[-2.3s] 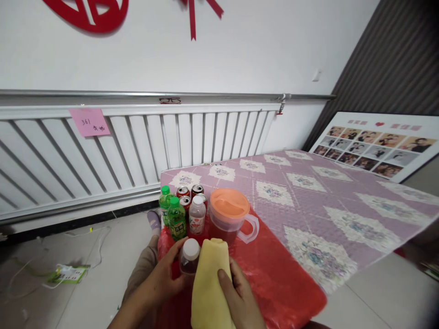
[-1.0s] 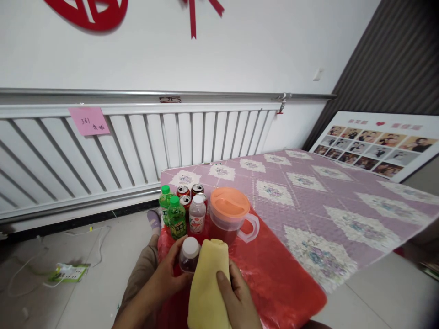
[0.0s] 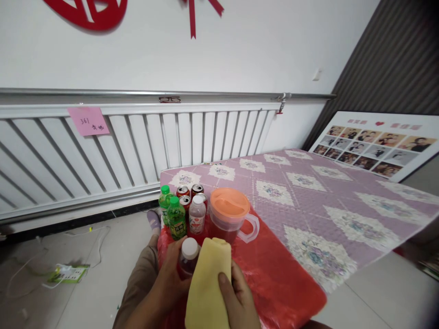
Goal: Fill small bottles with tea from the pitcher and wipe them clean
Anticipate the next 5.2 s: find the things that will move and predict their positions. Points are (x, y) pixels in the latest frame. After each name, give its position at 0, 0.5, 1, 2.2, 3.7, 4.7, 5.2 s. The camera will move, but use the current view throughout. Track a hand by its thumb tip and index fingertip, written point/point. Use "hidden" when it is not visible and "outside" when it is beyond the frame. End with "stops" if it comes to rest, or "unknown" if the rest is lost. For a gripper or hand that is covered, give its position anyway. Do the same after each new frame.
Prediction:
small clear tea bottle with white cap: (189, 258) (191, 261) hidden (189, 261) (192, 265) stops
folded yellow cloth: (209, 285) (223, 279) (198, 257) (212, 274) (213, 281) (213, 274) (213, 285)
left hand: (198, 271)/(186, 239) (193, 274)/(186, 237) (194, 272)/(192, 241) (192, 270)/(189, 243) (186, 278)/(185, 245) (183, 277)/(188, 239) (189, 278)/(186, 247)
right hand: (220, 268)/(216, 254) (229, 260)/(231, 248) (202, 237)/(189, 226) (218, 260)/(216, 248) (218, 270)/(221, 259) (223, 266)/(221, 252) (217, 278)/(220, 264)

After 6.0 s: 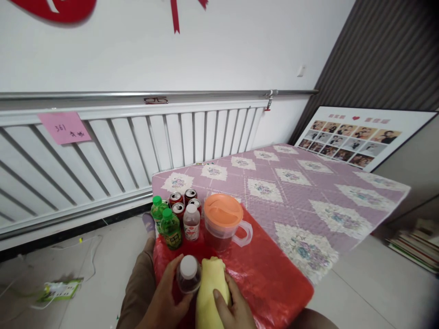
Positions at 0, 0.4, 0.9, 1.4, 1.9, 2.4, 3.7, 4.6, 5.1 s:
folded yellow cloth: (212, 294) (208, 291) (212, 296) (206, 293) (209, 292) (209, 290) (255, 298) (257, 287) (263, 288)
left hand: (185, 289)/(182, 258) (195, 290)/(185, 258) (177, 292)/(187, 252) (189, 289)/(189, 251) (186, 283)/(181, 252) (188, 283)/(180, 254) (188, 286)/(183, 253) (188, 288)/(182, 253) (193, 278)/(180, 254)
right hand: (216, 288)/(219, 270) (218, 283)/(218, 263) (216, 288)/(217, 272) (217, 288)/(216, 266) (214, 286)/(216, 268) (214, 281)/(214, 265) (257, 283)/(254, 269) (245, 290)/(241, 264) (251, 300)/(248, 276)

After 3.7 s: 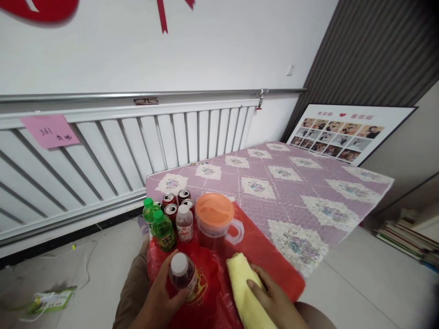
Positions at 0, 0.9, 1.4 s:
folded yellow cloth: (247, 293) (250, 282) (255, 284)
left hand: (180, 286)/(176, 254) (181, 288)/(175, 254) (186, 278)/(173, 254)
right hand: (249, 279)/(247, 265) (239, 286)/(235, 261) (243, 296)/(240, 272)

